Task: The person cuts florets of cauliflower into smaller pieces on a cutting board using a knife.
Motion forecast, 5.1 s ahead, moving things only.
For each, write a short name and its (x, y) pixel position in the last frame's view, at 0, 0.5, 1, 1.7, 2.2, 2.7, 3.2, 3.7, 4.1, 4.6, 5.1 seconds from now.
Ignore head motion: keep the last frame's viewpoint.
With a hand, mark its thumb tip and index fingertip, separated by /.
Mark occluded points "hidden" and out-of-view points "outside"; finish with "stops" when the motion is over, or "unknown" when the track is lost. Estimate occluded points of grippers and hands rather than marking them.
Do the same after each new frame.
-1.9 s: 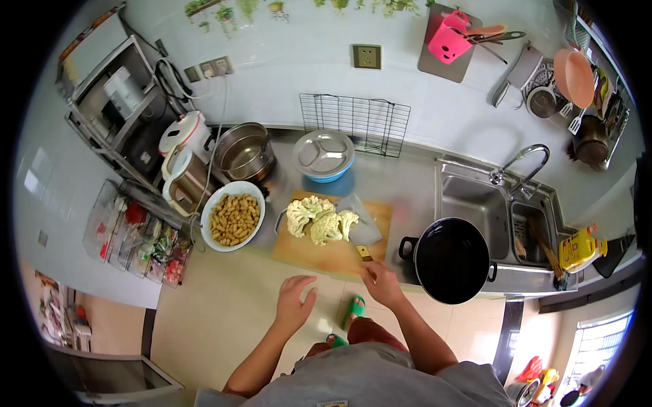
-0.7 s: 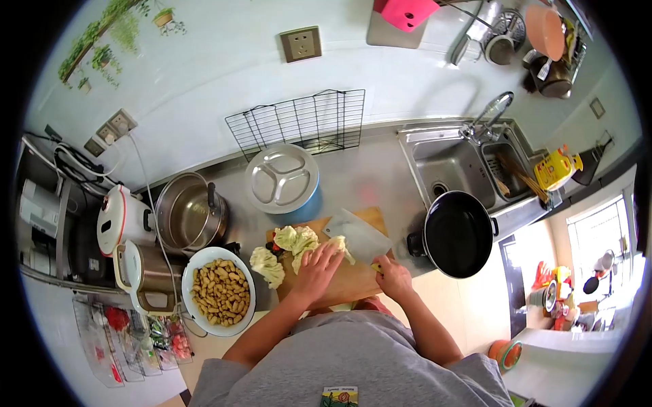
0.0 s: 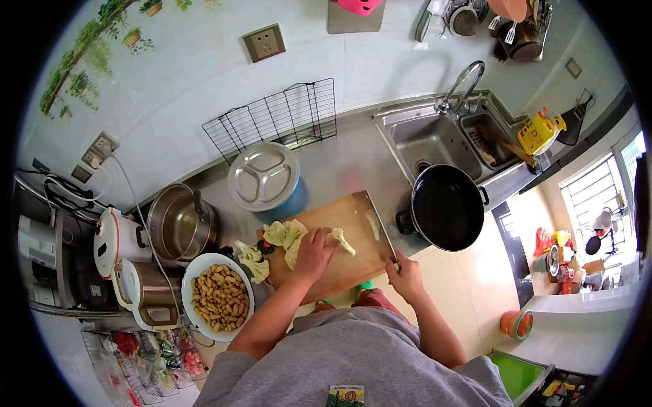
steel cleaver: (381, 229) (371, 260) (365, 254) (362, 250) (375, 247) (368, 241) (365, 237) (363, 242) (368, 242) (362, 247) (369, 248)
right hand: (385, 265)/(388, 256) (392, 288)/(391, 277) (388, 285)/(389, 273) (383, 275)/(383, 271) (393, 277)/(395, 273) (389, 264)/(392, 261) (389, 262)/(391, 256) (390, 268)/(392, 265) (392, 268)/(393, 267) (386, 271)/(385, 266) (387, 274)/(389, 271)

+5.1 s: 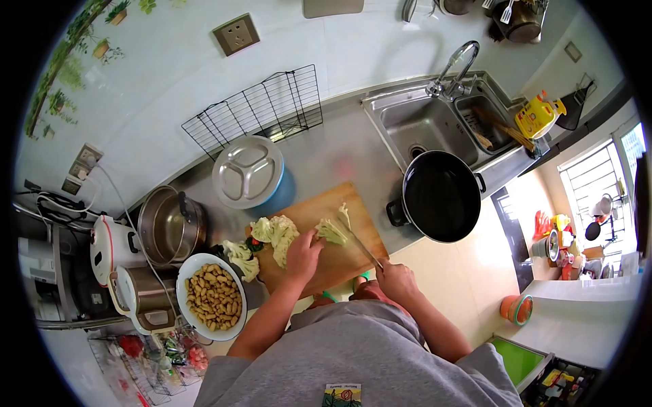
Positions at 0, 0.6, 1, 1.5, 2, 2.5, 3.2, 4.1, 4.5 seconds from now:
steel cleaver: (359, 242) (354, 252) (351, 251) (351, 237) (347, 249) (345, 253) (351, 249) (351, 242) (347, 251)
right hand: (378, 269)/(380, 266) (381, 275)/(380, 268) (377, 272)/(378, 270) (373, 265)/(375, 265) (375, 272)/(378, 270) (374, 278)/(375, 275) (374, 278)/(380, 279) (371, 267)/(375, 268) (373, 275)/(379, 277)

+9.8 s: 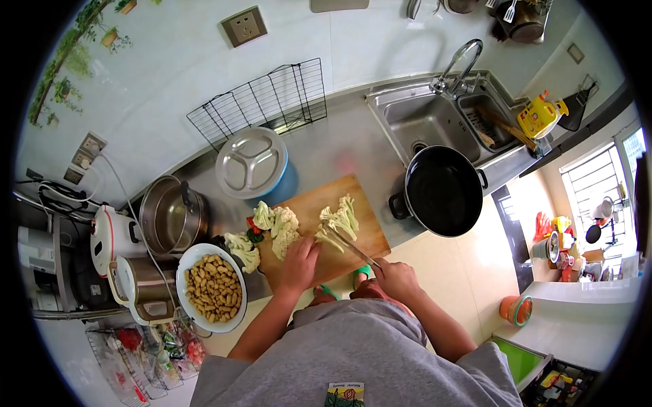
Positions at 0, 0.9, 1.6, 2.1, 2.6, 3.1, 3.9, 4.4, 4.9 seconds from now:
steel cleaver: (351, 245) (345, 252) (346, 245) (344, 230) (352, 249) (351, 251) (348, 235) (343, 249) (348, 245)
left hand: (317, 252)/(318, 243) (319, 257)/(323, 244) (320, 259)/(324, 243) (321, 257)/(325, 243) (323, 253)/(325, 239) (322, 253)/(323, 242) (320, 259)/(323, 243) (291, 255)/(278, 235) (293, 253)/(276, 237)
right hand: (374, 267)/(377, 264) (373, 273)/(376, 270) (367, 275)/(371, 264) (367, 256)/(368, 251) (379, 270)/(379, 264) (380, 273)/(381, 267) (371, 259)/(374, 255) (372, 272)/(375, 270) (374, 269)/(375, 266)

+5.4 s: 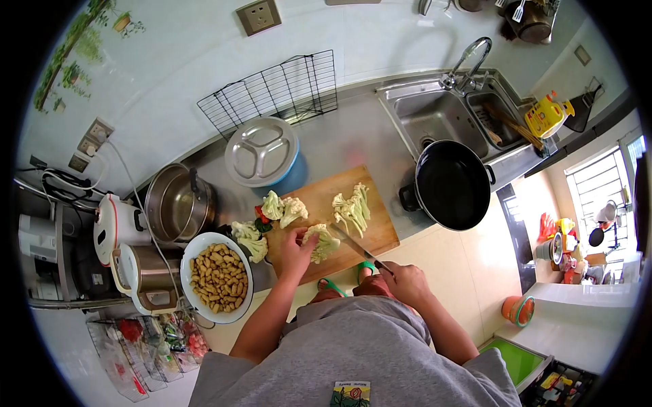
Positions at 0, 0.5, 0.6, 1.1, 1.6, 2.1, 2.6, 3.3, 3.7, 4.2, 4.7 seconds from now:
steel cleaver: (354, 244) (350, 253) (349, 252) (345, 253) (349, 243) (360, 238) (359, 238) (347, 230) (340, 221) (349, 234) (346, 223)
large cauliflower floret: (321, 242) (324, 237) (323, 237) (319, 234) (306, 241) (312, 234) (334, 224) stops
left hand: (315, 234)/(305, 230) (330, 256)/(321, 244) (328, 255)/(321, 244) (323, 254)/(316, 246) (305, 260)/(300, 253) (309, 250)/(306, 240) (329, 237)/(330, 227) stops
right hand: (382, 273)/(383, 266) (378, 281)/(379, 274) (377, 281)/(380, 276) (367, 276)/(372, 272) (370, 265)/(377, 271) (384, 265)/(386, 255) (381, 268)/(383, 259) (371, 259)/(373, 253) (360, 253)/(363, 248) (370, 265)/(374, 259) (363, 253)/(367, 248)

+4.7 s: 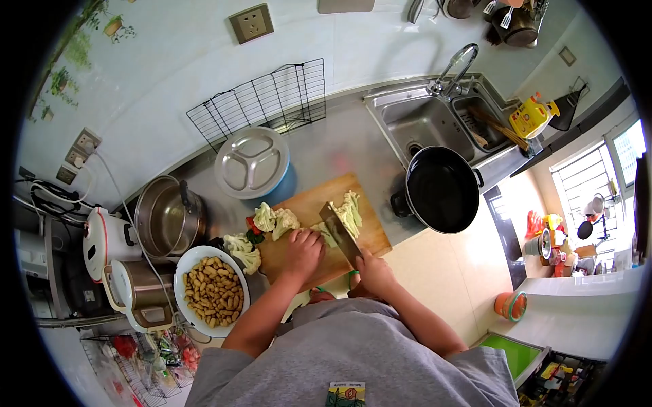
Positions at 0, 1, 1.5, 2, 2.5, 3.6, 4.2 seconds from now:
steel cleaver: (340, 232) (342, 236) (340, 246) (342, 238) (332, 241) stops
right hand: (358, 260)/(362, 255) (364, 263)/(367, 257) (368, 272)/(371, 265) (367, 264)/(369, 257) (359, 266)/(361, 262) (368, 259)/(371, 256) (359, 257)/(363, 252)

